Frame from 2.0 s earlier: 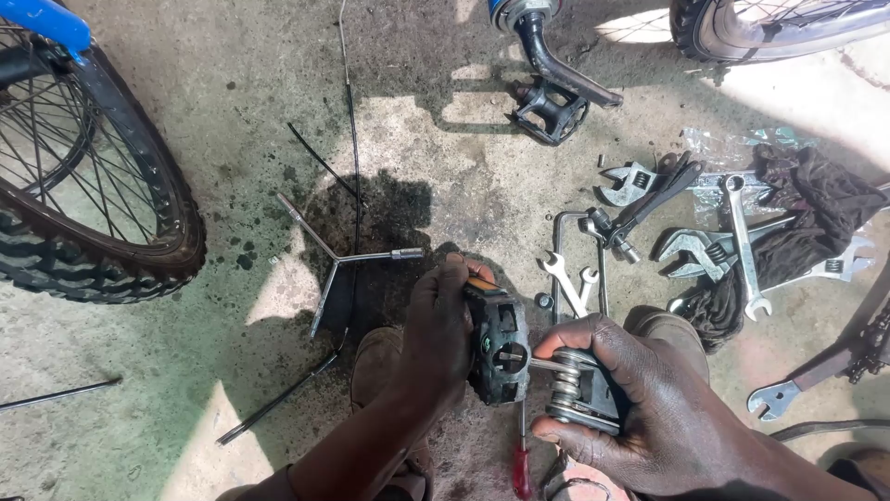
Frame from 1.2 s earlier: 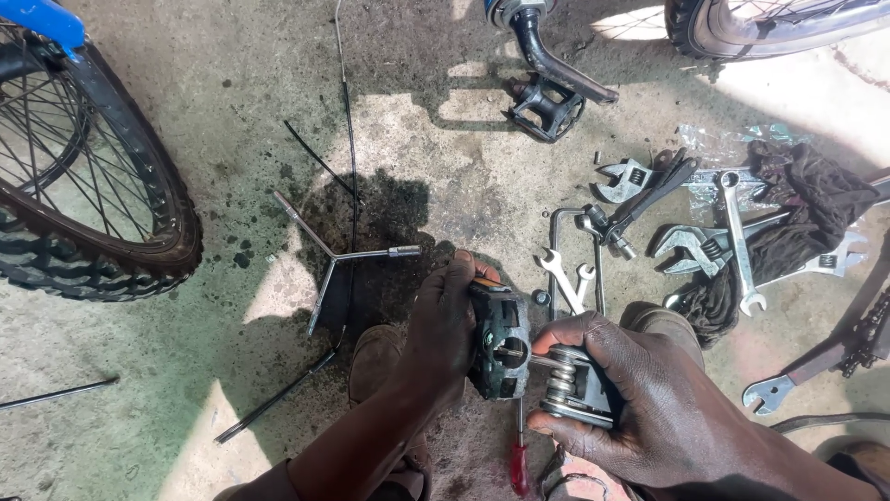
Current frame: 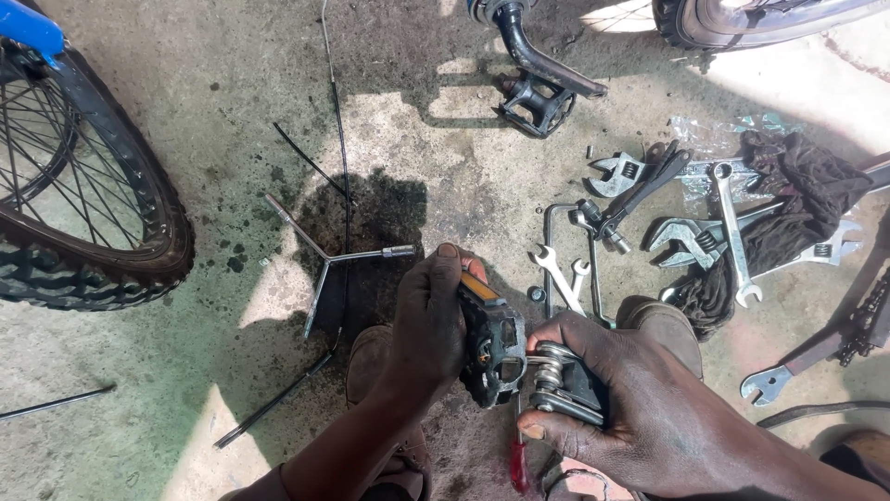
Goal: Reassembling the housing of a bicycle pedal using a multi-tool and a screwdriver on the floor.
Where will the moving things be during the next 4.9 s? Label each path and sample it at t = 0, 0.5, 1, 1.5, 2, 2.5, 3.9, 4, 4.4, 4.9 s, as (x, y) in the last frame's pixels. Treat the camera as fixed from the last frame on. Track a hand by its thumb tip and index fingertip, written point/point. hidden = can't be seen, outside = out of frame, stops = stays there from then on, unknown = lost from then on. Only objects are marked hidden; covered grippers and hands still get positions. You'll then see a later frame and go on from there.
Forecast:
black pedal with orange reflector: (491, 342) (490, 338) (489, 337) (486, 337) (477, 338) (473, 315) (490, 334) (487, 330) (488, 334) (488, 338)
folding multi-tool: (565, 383) (560, 386) (563, 384) (558, 383) (536, 386) (530, 342) (543, 372) (544, 370) (547, 374) (547, 377)
left hand: (447, 252)/(483, 288) (438, 252)/(477, 278) (440, 252)/(477, 279) (435, 254)/(474, 278) (423, 259)/(460, 279) (425, 257)/(459, 268) (431, 259)/(471, 278) stops
right hand: (522, 426)/(531, 369) (520, 436)/(533, 363) (525, 432)/(536, 366) (521, 430)/(534, 355) (549, 376)/(532, 345) (541, 326)/(535, 301) (556, 361)/(558, 336) (558, 368)/(555, 340) (552, 379)/(565, 351) (563, 380)/(566, 348)

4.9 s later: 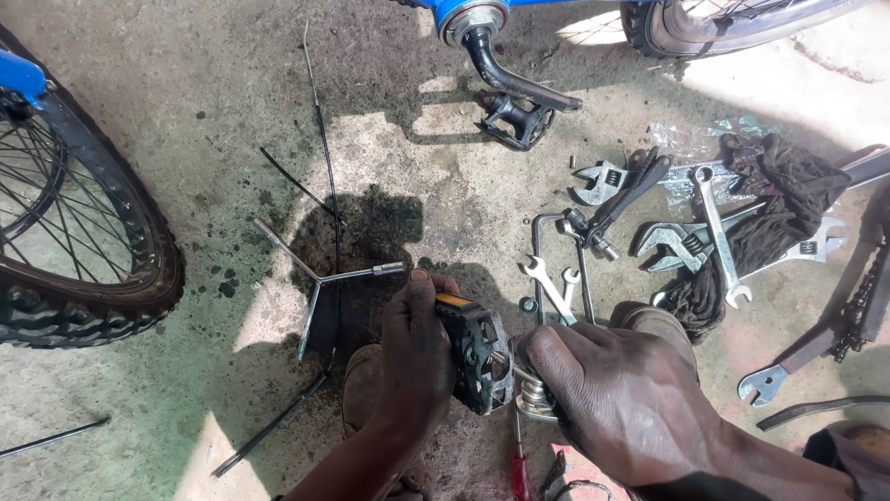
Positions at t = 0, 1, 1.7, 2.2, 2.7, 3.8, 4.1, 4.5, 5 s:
black pedal with orange reflector: (477, 354) (479, 358) (475, 365) (476, 367) (464, 340) (451, 329) (471, 344) (464, 346) (447, 325)
folding multi-tool: (534, 391) (533, 393) (554, 398) (556, 400) (546, 386) (557, 376) (537, 380) (535, 387) (543, 371)
left hand: (416, 279)/(457, 296) (426, 280)/(465, 300) (444, 284)/(475, 306) (443, 283)/(475, 315) (416, 267)/(447, 304) (396, 261)/(430, 288) (418, 268)/(448, 302) (412, 273)/(442, 308) (389, 255)/(421, 278)
right hand: (550, 393)/(551, 362) (533, 389)/(545, 363) (561, 432)/(536, 364) (542, 433)/(539, 368) (542, 417)/(553, 363) (557, 414)/(570, 370) (549, 409)/(548, 360) (539, 417)/(540, 361) (548, 396)/(552, 363)

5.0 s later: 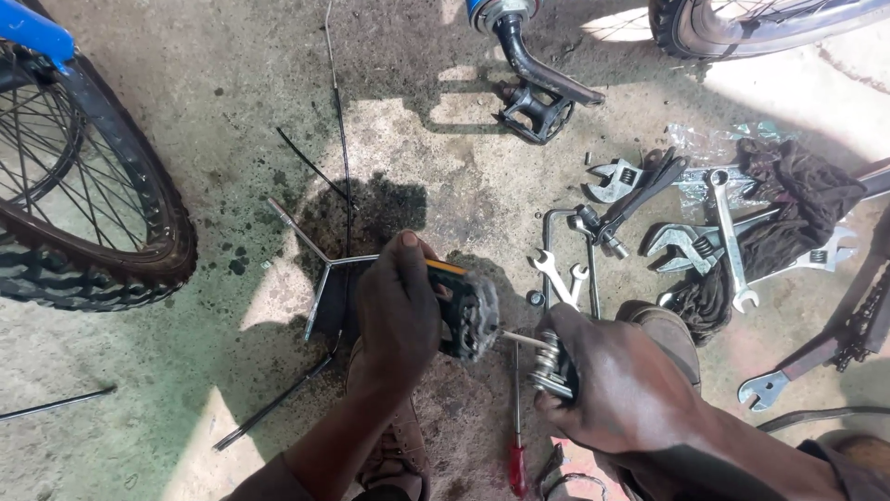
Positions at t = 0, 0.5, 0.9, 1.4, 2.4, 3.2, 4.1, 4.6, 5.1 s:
black pedal with orange reflector: (460, 312) (455, 337) (512, 381) (531, 397) (495, 412) (478, 383) (466, 346) (462, 353) (479, 353)
folding multi-tool: (552, 363) (599, 365) (615, 367) (611, 373) (645, 464) (616, 443) (566, 400) (550, 432) (557, 413)
left hand: (408, 239)/(437, 265) (420, 261)/(448, 287) (488, 290)/(515, 317) (504, 288)/(538, 333) (419, 349)/(480, 357) (473, 409)/(424, 369) (447, 371)/(447, 327) (473, 372)/(444, 335) (484, 371)/(457, 341)
right hand: (556, 387)/(562, 355) (570, 397)/(565, 358) (562, 392)/(582, 344) (567, 399)/(576, 352) outside/(600, 405) (579, 486)/(582, 369) (555, 446)/(555, 348) (520, 477)/(541, 373) (526, 458)/(551, 361)

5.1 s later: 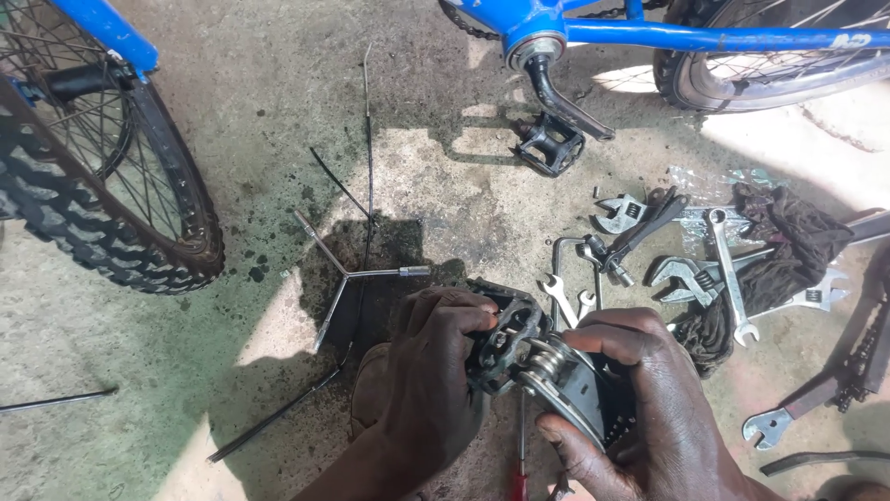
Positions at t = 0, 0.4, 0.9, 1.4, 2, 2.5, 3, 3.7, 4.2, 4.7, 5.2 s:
black pedal with orange reflector: (503, 338) (505, 336) (516, 345) (489, 350) (506, 345) (507, 327) (521, 339) (539, 349) (561, 389) (574, 384) (583, 402)
folding multi-tool: (573, 390) (567, 371) (553, 356) (533, 364) (545, 384) (517, 371) (508, 414) (508, 417) (516, 471) (516, 459) (528, 444)
left hand: (505, 357)/(486, 324) (495, 346)/(495, 325) (508, 350)/(510, 346) (489, 369)/(480, 327) (506, 360)/(507, 329) (521, 393)/(493, 331) (477, 361)/(491, 306) (465, 330)/(521, 307) (530, 438)/(538, 319) (534, 418)/(517, 380) (597, 484)/(539, 386)
right hand: (545, 430)/(569, 345) (554, 402)/(560, 335) (543, 381)/(562, 339) (520, 403)/(545, 301) (522, 418)/(541, 304) (523, 414)/(552, 271) (555, 384)/(557, 273) (550, 366)/(554, 316) (554, 401)/(591, 353) (566, 397)/(604, 347) (570, 414)/(629, 384)

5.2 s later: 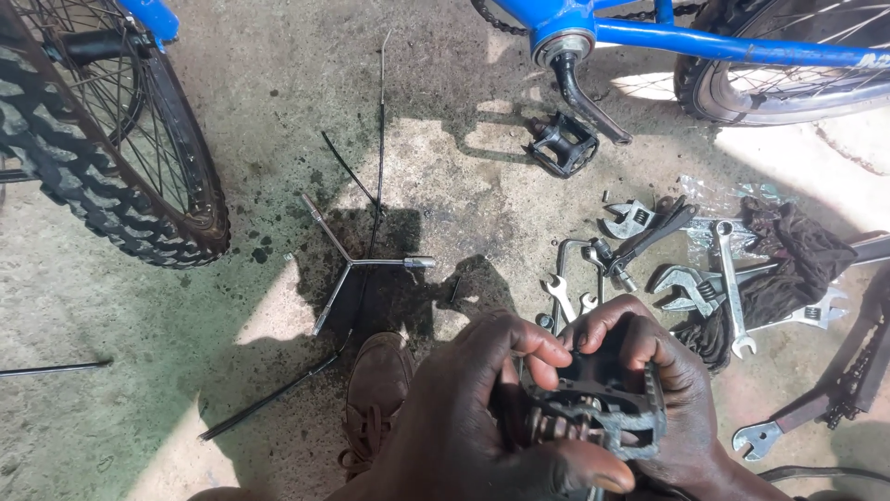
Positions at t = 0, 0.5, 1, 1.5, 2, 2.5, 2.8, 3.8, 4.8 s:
black pedal with orange reflector: (595, 401) (566, 378) (550, 383) (552, 408) (552, 364) (574, 400) (573, 403) (569, 422) (440, 335)
folding multi-tool: (545, 438) (496, 433) (473, 440) (483, 485) (499, 460) (495, 436) (481, 416) (502, 442) (433, 427)
left hand: (616, 480)/(557, 382) (491, 336)/(513, 362) (516, 378)/(534, 355) (534, 446)/(558, 401) (540, 416)/(538, 363) (550, 500)/(540, 330) (548, 500)/(509, 304) (514, 484)/(536, 405) (456, 370)/(454, 330)
right hand: (577, 412)/(638, 386) (533, 410)/(580, 390) (523, 419)/(571, 384) (542, 452)/(578, 404) (542, 418)/(574, 299) (562, 415)/(586, 398) (568, 419)/(603, 416) (568, 442)/(598, 438) (615, 329)/(625, 322)

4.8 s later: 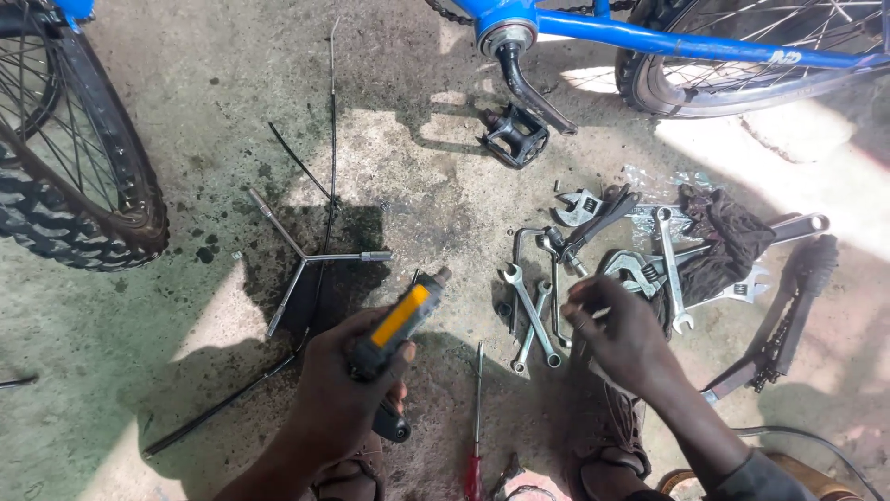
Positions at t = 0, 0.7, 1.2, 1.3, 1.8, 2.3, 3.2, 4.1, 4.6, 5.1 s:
black pedal with orange reflector: (395, 327) (384, 314) (391, 322) (390, 322) (406, 350) (414, 358) (500, 405) (468, 393) (504, 368) (536, 402)
folding multi-tool: (391, 422) (380, 417) (387, 430) (391, 425) (406, 435) (402, 446) hidden hidden (415, 403) (431, 438)
silver combination wrench: (533, 317) (528, 302) (524, 300) (508, 307) (499, 328) (513, 338) (468, 364) (485, 366) (537, 343) (537, 347)
left hand: (412, 362)/(410, 321) (395, 348)/(413, 327) (407, 358)/(423, 335) (407, 359)/(420, 339) (417, 372)/(427, 346) (425, 392)/(443, 376) (472, 463)/(479, 430) (452, 430)/(395, 451) (464, 433)/(462, 355) (466, 451)/(486, 391)
right hand: (567, 311)/(576, 303) (532, 327)/(550, 317) (552, 346)/(544, 342) (552, 362)/(526, 349) (523, 368)/(493, 334) (525, 355)/(512, 372) (533, 360)/(513, 355) (521, 424)/(491, 340) (522, 385)/(515, 344) (522, 393)/(516, 358)

